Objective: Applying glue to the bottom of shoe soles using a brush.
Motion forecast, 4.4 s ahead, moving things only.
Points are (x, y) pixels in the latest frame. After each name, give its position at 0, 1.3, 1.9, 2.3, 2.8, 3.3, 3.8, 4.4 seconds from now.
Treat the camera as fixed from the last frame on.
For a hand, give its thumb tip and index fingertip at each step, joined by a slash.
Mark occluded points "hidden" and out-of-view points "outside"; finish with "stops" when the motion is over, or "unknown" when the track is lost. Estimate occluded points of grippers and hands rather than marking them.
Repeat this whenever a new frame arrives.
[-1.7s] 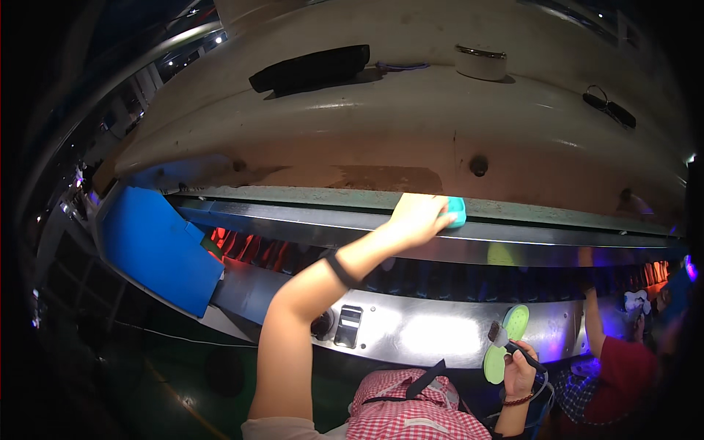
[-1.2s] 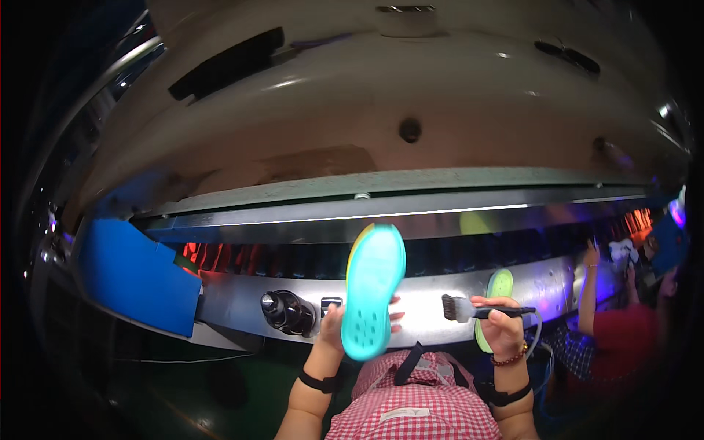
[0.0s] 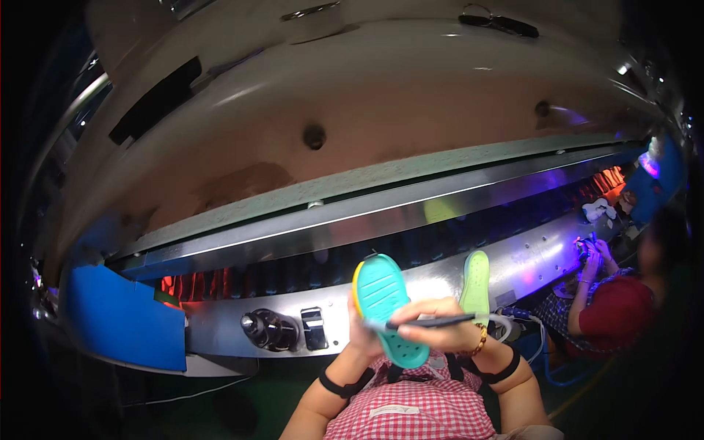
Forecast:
black-handled glue brush: (416, 323) (439, 310) (429, 319) (423, 315) (433, 331) (448, 334) (450, 340) (416, 364)
turquoise and yellow shoe sole: (388, 309) (371, 296) (346, 288) (377, 266) (420, 297) (402, 315) (378, 306) (356, 310)
left hand: (348, 291)/(390, 279) (321, 288)/(380, 273) (290, 291)/(348, 261) (339, 294)/(379, 272) (383, 304)/(404, 295) (368, 310)/(390, 310) (333, 291)/(370, 294) (309, 293)/(360, 275)
right hand: (406, 331)/(397, 319) (432, 320)/(426, 309) (426, 326)/(419, 313) (420, 318)/(411, 311) (426, 344)/(412, 336) (447, 342)/(433, 336) (442, 354)/(434, 343) (412, 365)/(405, 360)

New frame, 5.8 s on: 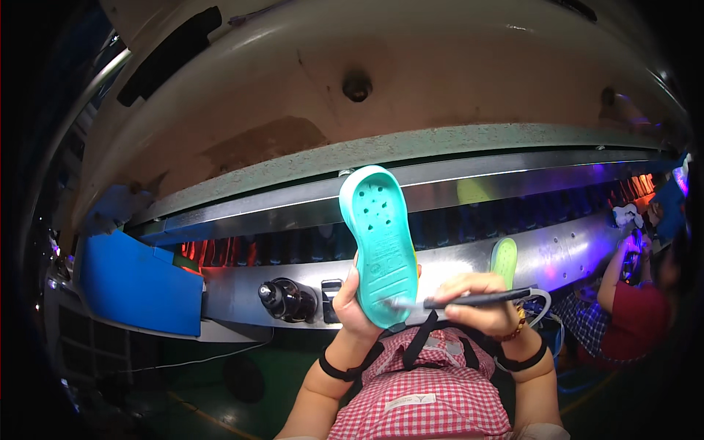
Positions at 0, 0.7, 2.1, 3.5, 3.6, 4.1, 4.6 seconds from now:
black-handled glue brush: (456, 301) (461, 339) (497, 289) (491, 280) (481, 289) (435, 261) (442, 283)
turquoise and yellow shoe sole: (381, 247) (433, 287) (282, 221) hidden hidden hidden hidden
turquoise and yellow shoe sole: hidden hidden hidden (348, 222) (353, 275) (411, 295) (402, 299)
left hand: (354, 268)/(380, 239) (409, 279)/(430, 277) (250, 218)/(289, 204) (342, 272)/(351, 243) (319, 288)/(372, 264) (375, 278)/(422, 269) (359, 277)/(410, 267)
right hand: (444, 318)/(437, 305) (457, 347)/(440, 343) (511, 295)/(500, 283) (494, 285)/(489, 268) (487, 297)/(478, 283) (426, 265)/(423, 256) (434, 289)/(429, 277)

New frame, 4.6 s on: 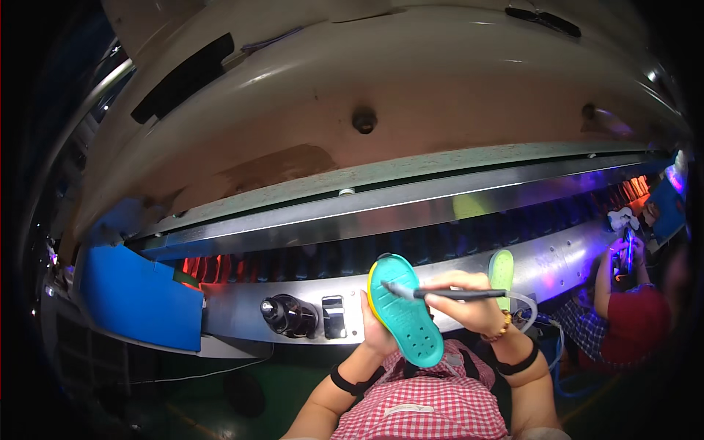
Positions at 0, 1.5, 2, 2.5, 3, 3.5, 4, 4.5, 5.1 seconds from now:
black-handled glue brush: (440, 294) (454, 328) (458, 344) (468, 337) (468, 336) (446, 348) (441, 350) (442, 326) (433, 354)
turquoise and yellow shoe sole: (403, 311) (403, 271) (433, 305) (418, 308) (385, 302) (385, 298) (370, 287) (385, 265) (378, 254)
left hand: (360, 291)/(410, 280) (363, 293)/(397, 273) (417, 299)/(428, 304) (391, 298)/(414, 301) (349, 270)/(399, 274) (337, 281)/(393, 265) (319, 280)/(381, 261) (354, 286)/(372, 251) (341, 269)/(378, 246)
right hand: (433, 300)/(427, 288) (444, 341)/(435, 330) (452, 355)/(437, 349) (464, 345)/(453, 337) (462, 349)/(458, 333) (437, 357)/(432, 347) (436, 362)/(427, 349) (436, 335)/(431, 323) (425, 361)/(419, 348)

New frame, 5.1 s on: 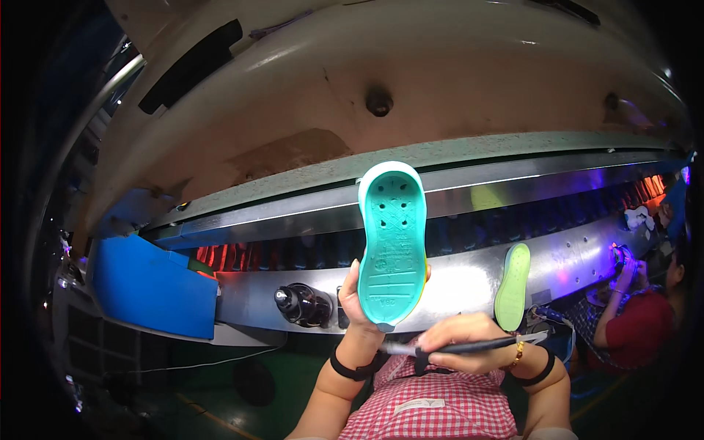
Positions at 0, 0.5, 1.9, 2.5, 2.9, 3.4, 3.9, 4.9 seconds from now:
black-handled glue brush: (445, 349) (462, 334) (484, 305) (509, 285) (502, 268) (506, 259) (458, 278) (459, 305)
turquoise and yellow shoe sole: (393, 244) (445, 291) (385, 270) hidden hidden hidden hidden hidden
turquoise and yellow shoe sole: hidden hidden hidden hidden (376, 139) (369, 201) (420, 302) (409, 295)
left hand: (355, 259)/(392, 236) (414, 278)/(438, 276) (354, 278)/(374, 261) (340, 107)/(326, 101) (427, 141)/(416, 128) (352, 236)/(362, 219) (389, 282)/(437, 274) (367, 274)/(417, 264)
right hand: (437, 355)/(431, 343) (462, 346)/(443, 341) (494, 310)/(484, 300) (519, 285)/(514, 275) (515, 269)/(511, 259) (515, 266)/(510, 253) (459, 284)/(453, 274) (446, 314)/(437, 303)

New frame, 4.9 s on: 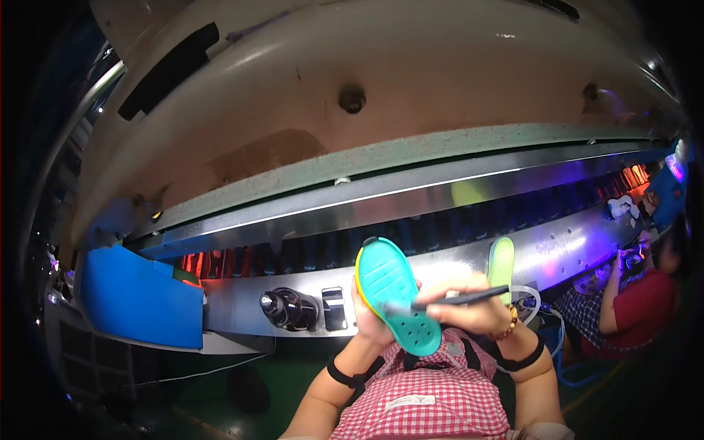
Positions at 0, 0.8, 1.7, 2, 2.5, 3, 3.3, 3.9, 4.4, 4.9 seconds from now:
black-handled glue brush: (445, 302) (456, 319) (467, 327) (469, 319) (468, 330) (431, 312) (439, 321) (455, 312) (436, 308) (439, 307)
turquoise and yellow shoe sole: (395, 296) (360, 277) (431, 294) (422, 300) (403, 285) (387, 299) (374, 291) (371, 278) (380, 262) (372, 249)
left hand: (351, 276)/(401, 264) (297, 279)/(360, 242) (410, 288)/(425, 295) (399, 291)/(419, 294) (358, 269)/(386, 273) (342, 272)/(390, 257) (320, 278)/(365, 246) (314, 269)/(358, 235) (347, 279)/(375, 247) (335, 272)/(368, 245)
right hand: (432, 313)/(423, 302) (445, 327)/(437, 316) (463, 341)/(444, 339) (467, 330)/(451, 326) (460, 342)/(451, 331) (422, 316)/(418, 306) (431, 333)/(424, 321) (451, 327)/(443, 311) (440, 317)/(432, 307) (434, 316)/(427, 305)

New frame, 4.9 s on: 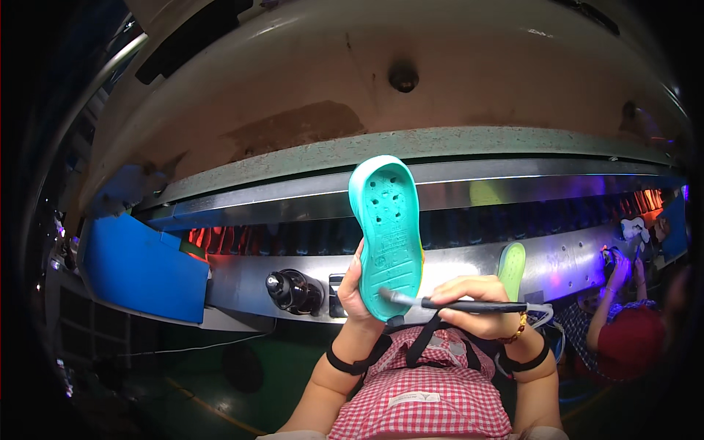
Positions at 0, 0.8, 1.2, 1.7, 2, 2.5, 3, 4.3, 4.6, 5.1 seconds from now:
black-handled glue brush: (451, 305) (449, 324) (445, 334) (477, 320) (464, 282) (474, 287) (496, 294) (581, 291) (575, 286) (569, 286)
turquoise and yellow shoe sole: (388, 239) (429, 254) (431, 299) (423, 296) (419, 279) (339, 254) hidden hidden hidden hidden
left hand: (348, 258)/(384, 234) (386, 251)/(420, 244) (422, 288)/(437, 283) (416, 282)/(430, 282) (398, 271)/(422, 268) (307, 259)/(335, 243) (210, 151)/(225, 148) (568, 136)/(560, 129) (566, 138)/(559, 130) (507, 119)/(497, 105)
right hand: (445, 314)/(439, 302) (440, 335)/(431, 323) (466, 346)/(439, 344) (480, 328)/(459, 322) (463, 290)/(453, 279) (486, 292)/(475, 282) (498, 293)/(495, 284) (581, 292)/(578, 286) (574, 285)/(573, 280) (569, 288)/(566, 282)

